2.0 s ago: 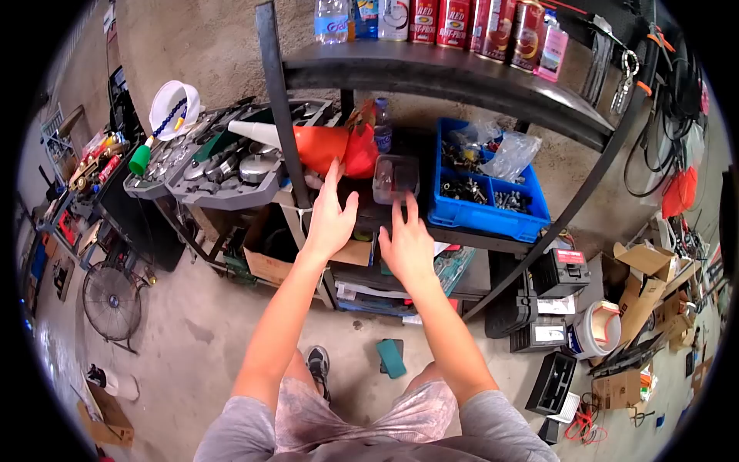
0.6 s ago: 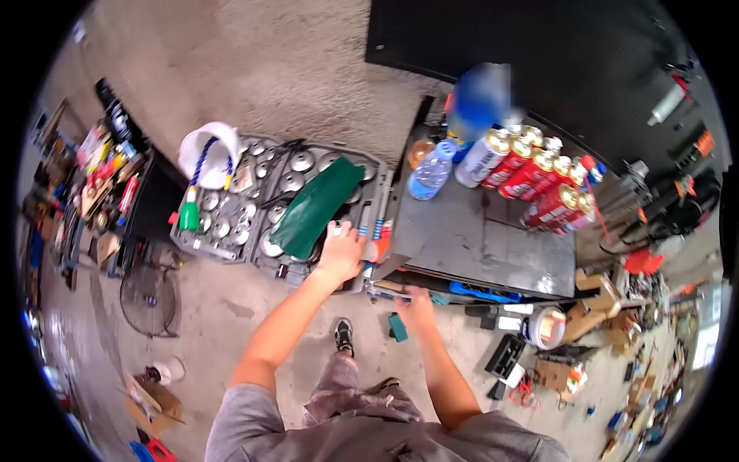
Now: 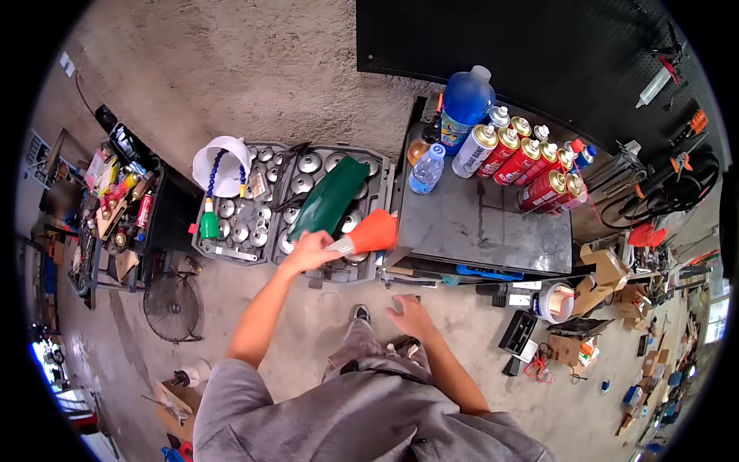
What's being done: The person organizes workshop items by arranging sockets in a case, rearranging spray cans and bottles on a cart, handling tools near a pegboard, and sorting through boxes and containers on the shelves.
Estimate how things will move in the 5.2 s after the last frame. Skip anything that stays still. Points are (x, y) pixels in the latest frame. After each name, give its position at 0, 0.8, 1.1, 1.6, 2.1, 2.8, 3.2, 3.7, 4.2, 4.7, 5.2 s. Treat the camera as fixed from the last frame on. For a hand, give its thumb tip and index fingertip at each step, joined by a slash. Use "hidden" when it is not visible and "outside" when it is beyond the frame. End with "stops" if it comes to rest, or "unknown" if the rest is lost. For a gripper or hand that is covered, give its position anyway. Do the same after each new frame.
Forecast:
orange funnel with white spout: (367, 236) (458, 271) (489, 320) (477, 224) (460, 204) (463, 195) stops
green flexible sheet: (329, 200) (329, 200) (329, 200) (329, 200) (329, 200) (329, 200) (329, 200) (327, 201) (454, 203) (518, 244) (519, 235)
left hand: (338, 257)/(329, 248) (400, 312)/(404, 281) (454, 329)/(461, 283) (443, 238)/(439, 211) (375, 187)/(367, 171) (284, 230)/(279, 230) (290, 225)/(290, 224) (271, 233)/(271, 231) (341, 219)/(343, 216) (513, 216)/(510, 213) (520, 222)/(517, 216)
right hand: (387, 310)/(395, 297) (445, 320)/(478, 264) (461, 356)/(539, 289) (484, 213)/(494, 204) (469, 194)/(473, 202) (429, 263)/(434, 253) (345, 229)/(345, 231) (336, 239)/(336, 237) (424, 302)/(420, 294) (517, 278)/(515, 272) (511, 264)/(506, 259)

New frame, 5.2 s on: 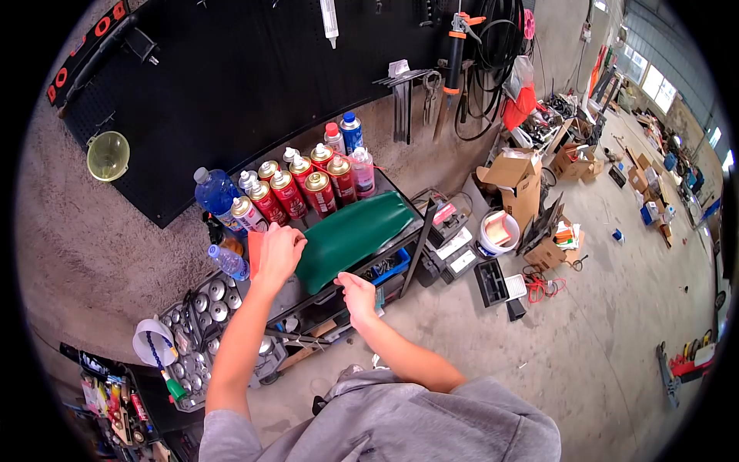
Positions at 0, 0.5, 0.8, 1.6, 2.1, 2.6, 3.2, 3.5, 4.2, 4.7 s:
dispenser gun with white tube and red collar: (329, 17) (329, 17) (329, 17) (329, 17) (329, 17) (329, 17) (329, 17) (329, 17) outside outside
left hand: (303, 243)/(299, 240) (309, 259)/(298, 259) (316, 265)/(298, 263) (253, 285)/(214, 256) (101, 184)/(86, 179) (114, 124)/(96, 110) (174, 73)/(152, 49) (271, 35)/(265, 23) outside (272, 7)/(265, 5)
right hand: (340, 272)/(336, 272) (336, 278)/(332, 279) (331, 282)/(328, 286) (295, 241)/(291, 233) (159, 110)/(164, 97) (151, 54)/(160, 45) (203, 54)/(206, 45) (306, 21)/(305, 16) (323, 23)/(322, 17) (327, 29)/(329, 22)

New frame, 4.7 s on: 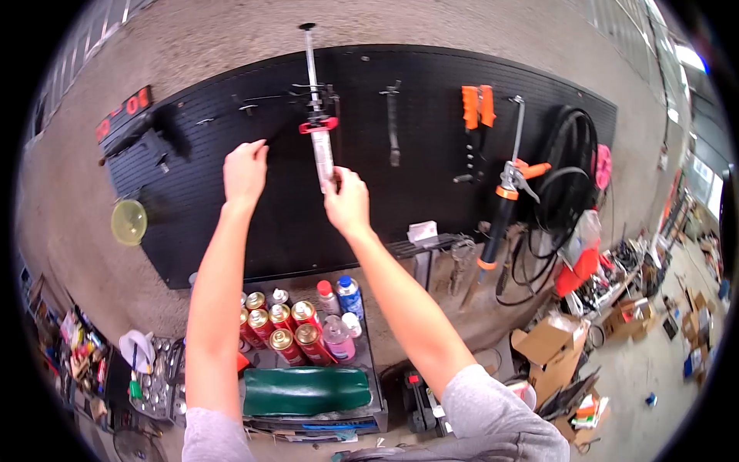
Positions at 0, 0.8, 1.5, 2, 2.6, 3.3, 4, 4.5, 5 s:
dispenser gun with white tube and red collar: (321, 139) (351, 150) hidden hidden hidden hidden hidden hidden hidden
left hand: (264, 145)/(262, 139) (416, 403)/(426, 367) outside outside/(281, 453) (300, 433)/(294, 429) (275, 425)/(266, 421) (265, 423)/(262, 424) (255, 406)/(247, 400) (243, 419)/(236, 411)
right hand: (325, 182)/(333, 171) (387, 343)/(387, 338) (385, 417)/(392, 407) (382, 418)/(394, 402) (352, 444)/(357, 439) (337, 436)/(337, 432) (277, 427)/(278, 423) (270, 409)/(272, 408) (267, 418)/(270, 415)

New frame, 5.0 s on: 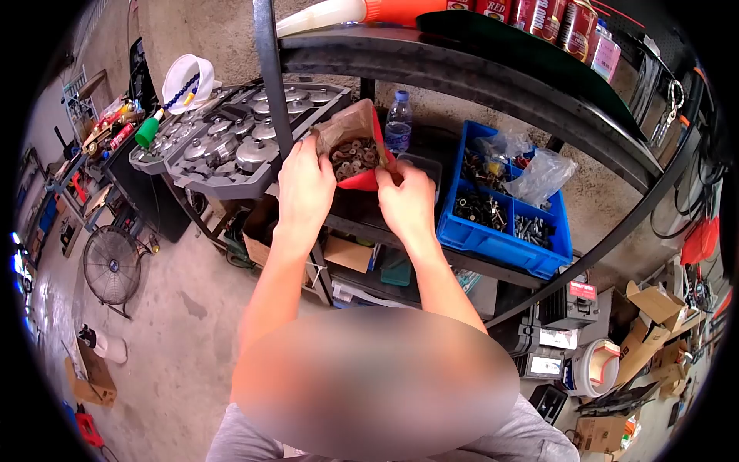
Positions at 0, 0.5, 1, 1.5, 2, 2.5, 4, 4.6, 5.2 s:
open cardboard box of green-capped bottles: (350, 248) (350, 248) (350, 248) (350, 248) (350, 248) hidden hidden (354, 255) (349, 271)
left hand: (321, 155)/(316, 135) (375, 201)/(351, 164) (360, 179)/(348, 155) (364, 184)/(337, 153) (371, 200)/(348, 167) (417, 201)/(418, 191) (355, 211)/(357, 192) (373, 272)/(365, 254) (367, 311)/(359, 294)
right hand: (382, 166)/(383, 172) (341, 179)/(343, 182) (366, 183)/(370, 178) (509, 243)/(514, 231) (521, 260)/(525, 248) (509, 250)/(525, 235) (529, 197)/(536, 180) (420, 333)/(419, 328) (374, 281)/(386, 284)

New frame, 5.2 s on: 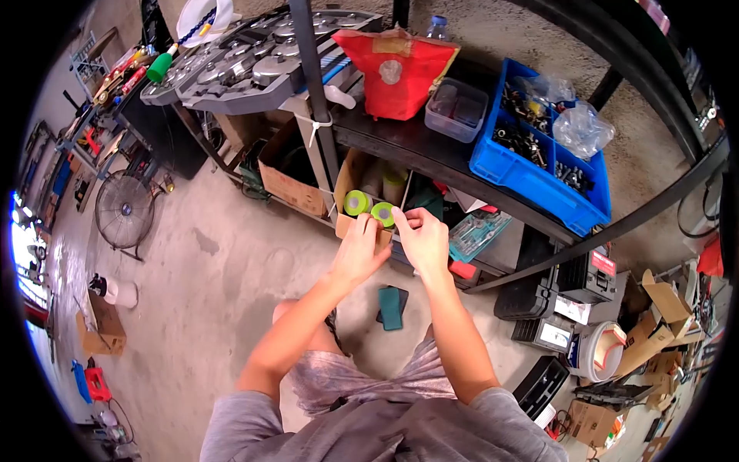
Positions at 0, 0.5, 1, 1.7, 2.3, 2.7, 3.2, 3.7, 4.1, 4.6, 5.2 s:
open cardboard box of green-capped bottles: (369, 199) (376, 202) (369, 203) (370, 209) (376, 184) (377, 178) stops
white and brown product box: (466, 201) (466, 201) (466, 201) (466, 201) (466, 201) (466, 201) (468, 199) (451, 211) (460, 233) (443, 242) (389, 275)
left hand: (385, 246)/(378, 225) (376, 256)/(373, 226) (374, 245)/(366, 220) (360, 263)/(340, 235) (384, 205)/(368, 182) (388, 192)/(372, 172) (392, 217)/(364, 177) (436, 230)/(417, 212) (418, 219)/(422, 219) (404, 265)/(399, 254) (347, 310)/(340, 294)
right hand: (396, 211)/(409, 217) (413, 225)/(404, 231) (392, 244)/(387, 250) (379, 269)/(394, 246) (383, 276)/(386, 258) (408, 271)/(409, 260) (488, 200)/(487, 203) (468, 222)/(460, 220) (458, 270)/(455, 259) (439, 291)/(443, 278) (402, 320)/(420, 299)

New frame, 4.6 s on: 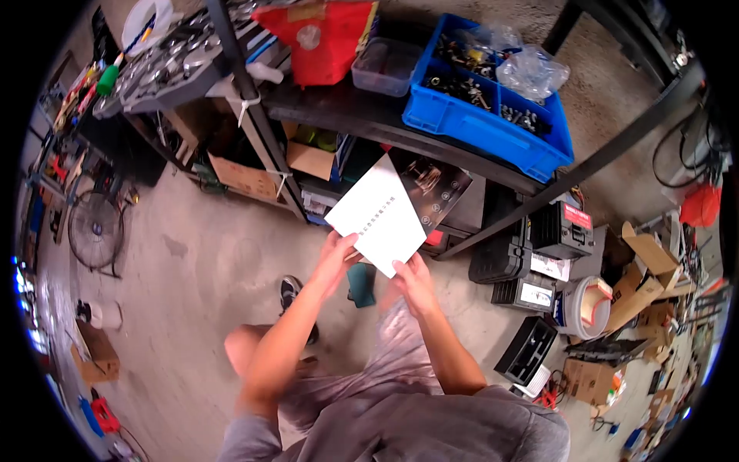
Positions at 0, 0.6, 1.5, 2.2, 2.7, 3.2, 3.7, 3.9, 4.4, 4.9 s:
white and brown product box: (395, 207) (346, 249) (283, 260) (309, 263) (323, 265) (340, 262) (334, 268) (339, 271) (319, 258) (301, 264)
red plastic tool case: (381, 155) (381, 155) (423, 151) (443, 147) (437, 151) stops
teal tool set case with clear lid: (431, 196) (431, 196) (431, 196) (431, 196) (431, 196) (433, 195) (456, 222) (461, 218) stops
black plastic case: hidden hidden (404, 185) (404, 185) (404, 185) (404, 185) (404, 185) (404, 185) (404, 185) (418, 191)
left hand: (355, 235)/(351, 225) (304, 289)/(298, 275) (242, 306)/(255, 294) (268, 304)/(273, 289) (282, 308)/(280, 285) (294, 297)/(308, 284) (291, 299)/(302, 286) (296, 299)/(308, 285) (278, 291)/(286, 278) (257, 299)/(261, 285)
right hand: (396, 259)/(401, 245) (363, 294)/(381, 270) (434, 162)/(430, 165) (445, 146)/(445, 139) (412, 224)/(418, 215) (424, 214)/(418, 221) (459, 249)/(452, 251) (470, 244)/(461, 248) (387, 202)/(390, 201) (374, 185)/(387, 182)

